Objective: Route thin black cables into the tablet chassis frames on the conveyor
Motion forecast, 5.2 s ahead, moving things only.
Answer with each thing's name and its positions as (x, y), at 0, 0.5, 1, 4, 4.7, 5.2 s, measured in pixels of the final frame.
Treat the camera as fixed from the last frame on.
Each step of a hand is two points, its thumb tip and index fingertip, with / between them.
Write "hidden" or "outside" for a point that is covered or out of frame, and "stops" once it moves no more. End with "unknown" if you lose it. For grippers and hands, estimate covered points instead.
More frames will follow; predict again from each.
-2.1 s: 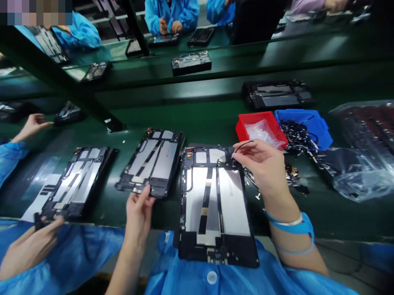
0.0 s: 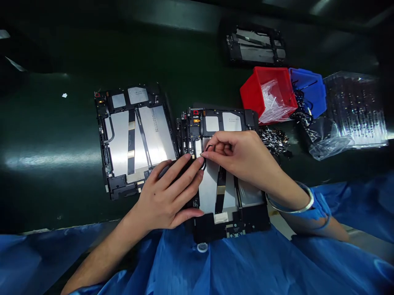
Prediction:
black tablet chassis with silver panel: (255, 47) (255, 47) (255, 47) (203, 36) (114, 151) (135, 144)
thin black cable: hidden hidden hidden hidden (293, 146) (278, 140)
left hand: (206, 214)/(203, 176) (204, 209)/(202, 178) (203, 208)/(206, 175) (195, 7)/(192, 13) (138, 211)/(108, 193) (167, 217)/(171, 227)
right hand: (203, 153)/(209, 156) (221, 160)/(204, 153) (219, 163)/(206, 151) (278, 143)/(273, 151) (299, 149)/(287, 149) (283, 143)/(273, 143)

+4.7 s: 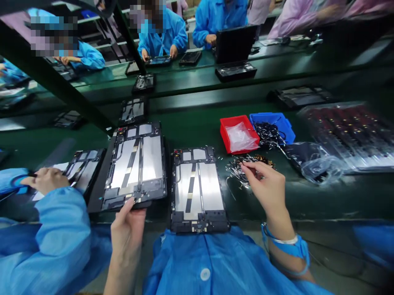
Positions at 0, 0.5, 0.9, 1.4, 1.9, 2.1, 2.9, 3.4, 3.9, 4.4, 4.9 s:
black tablet chassis with silver panel: (134, 166) (146, 167) stops
thin black cable: (240, 165) (227, 161) (208, 167) (213, 160) (213, 160) (215, 162) (206, 172) (201, 179) (203, 177) (202, 177) (206, 184)
left hand: (137, 195)/(127, 183) (152, 208)/(155, 220) (207, 167)/(206, 174) (217, 161)/(212, 168) (213, 164)/(215, 164) (213, 168)/(220, 163) (204, 181)/(213, 167) (202, 187)/(210, 179) (199, 189)/(210, 177) (198, 189)/(209, 177) (171, 207)/(174, 193)
right hand: (242, 166)/(239, 167) (229, 163)/(224, 163) (219, 164)/(209, 166) (219, 160)/(214, 157) (239, 150)/(229, 147) (224, 158)/(219, 159) (212, 167)/(206, 168) (206, 176)/(201, 178) (211, 176)/(208, 175) (225, 168)/(219, 160) (211, 180)/(209, 180)

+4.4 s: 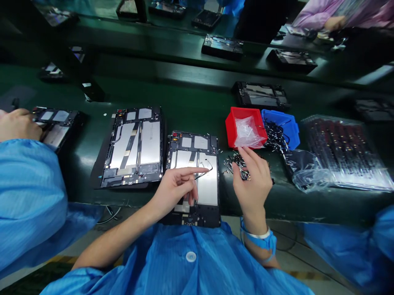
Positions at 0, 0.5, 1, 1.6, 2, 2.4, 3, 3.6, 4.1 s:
thin black cable: (205, 170) (207, 179) (204, 179) (184, 166) (183, 167) (186, 164) stops
left hand: (199, 185)/(211, 172) (162, 198)/(169, 184) (168, 215)/(166, 192) (165, 192)/(171, 181) (171, 192)/(176, 178) (177, 191)/(178, 178) (181, 195)/(183, 175) stops
right hand: (231, 165)/(228, 155) (214, 175)/(211, 175) (211, 177)/(209, 176) (183, 168)/(183, 167) (183, 168)/(183, 168) (185, 165)/(188, 168) (187, 165)/(188, 167) (195, 174)/(186, 169) (195, 174)/(187, 167)

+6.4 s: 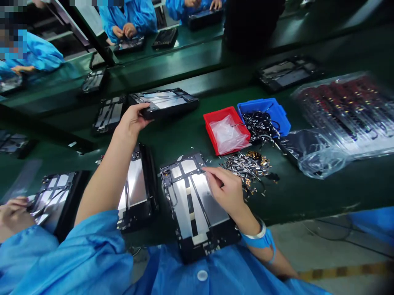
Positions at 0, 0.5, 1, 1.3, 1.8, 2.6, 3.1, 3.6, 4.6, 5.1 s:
black tablet chassis with silver panel: (163, 101) (183, 163) (194, 201) (196, 199) stops
thin black cable: hidden hidden hidden (273, 144) (248, 157) (197, 184) (195, 184) (194, 180) (187, 175) (191, 171)
left hand: (146, 104)/(141, 102) (184, 251)/(177, 234) (175, 227)/(161, 203) (174, 215)/(165, 195) (182, 214)/(167, 188) (204, 190)/(205, 194) (196, 190)/(202, 198) (193, 185)/(199, 183) (187, 185)/(190, 166) (189, 184)/(191, 169)
right hand: (209, 173)/(199, 171) (206, 172)/(201, 155) (208, 182)/(207, 179) (269, 152)/(265, 150) (297, 138)/(291, 143) (203, 185)/(196, 185) (198, 186)/(194, 190) (218, 157)/(211, 159) (229, 125)/(229, 122) (242, 115)/(248, 114)

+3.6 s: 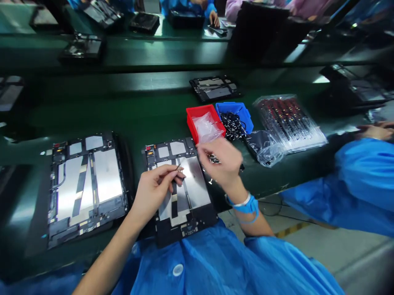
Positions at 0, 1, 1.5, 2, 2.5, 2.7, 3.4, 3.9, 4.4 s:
thin black cable: (179, 167) (171, 163) (175, 159) (175, 166) (171, 176) (161, 183) (157, 177) (157, 175) (154, 173)
red plastic bin with clear bags: (206, 125) (202, 125) (209, 122) (215, 120) stops
left hand: (178, 172)/(183, 171) (172, 171)/(174, 155) (174, 171)/(175, 158) (174, 173)/(168, 148) (137, 209)/(134, 185) (130, 220)/(136, 210) (147, 212)/(149, 192) (154, 211)/(154, 189) (156, 209)/(155, 189)
right hand: (203, 145)/(196, 147) (210, 119)/(209, 117) (219, 112)/(224, 113) (187, 161)/(185, 164) (166, 188)/(173, 189) (158, 189)/(164, 192) (158, 182)/(160, 185) (162, 181)/(161, 184) (160, 183)/(160, 181)

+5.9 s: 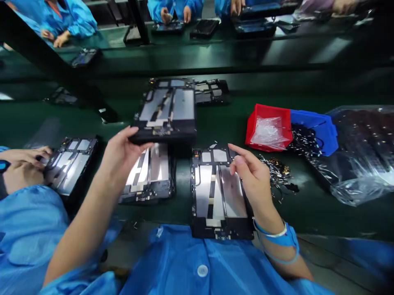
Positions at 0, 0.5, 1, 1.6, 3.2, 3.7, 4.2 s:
black tablet chassis with silver panel: (166, 109) (150, 95) (139, 87) (139, 87) hidden hidden hidden
black tablet chassis with silver panel: (209, 91) (209, 91) (215, 90) (224, 88) (215, 196) stops
right hand: (234, 156)/(226, 146) (241, 153)/(233, 151) (241, 157)/(233, 156) (238, 157)/(229, 156) (332, 154)/(327, 152) (333, 152)/(325, 151) (348, 134)/(340, 135)

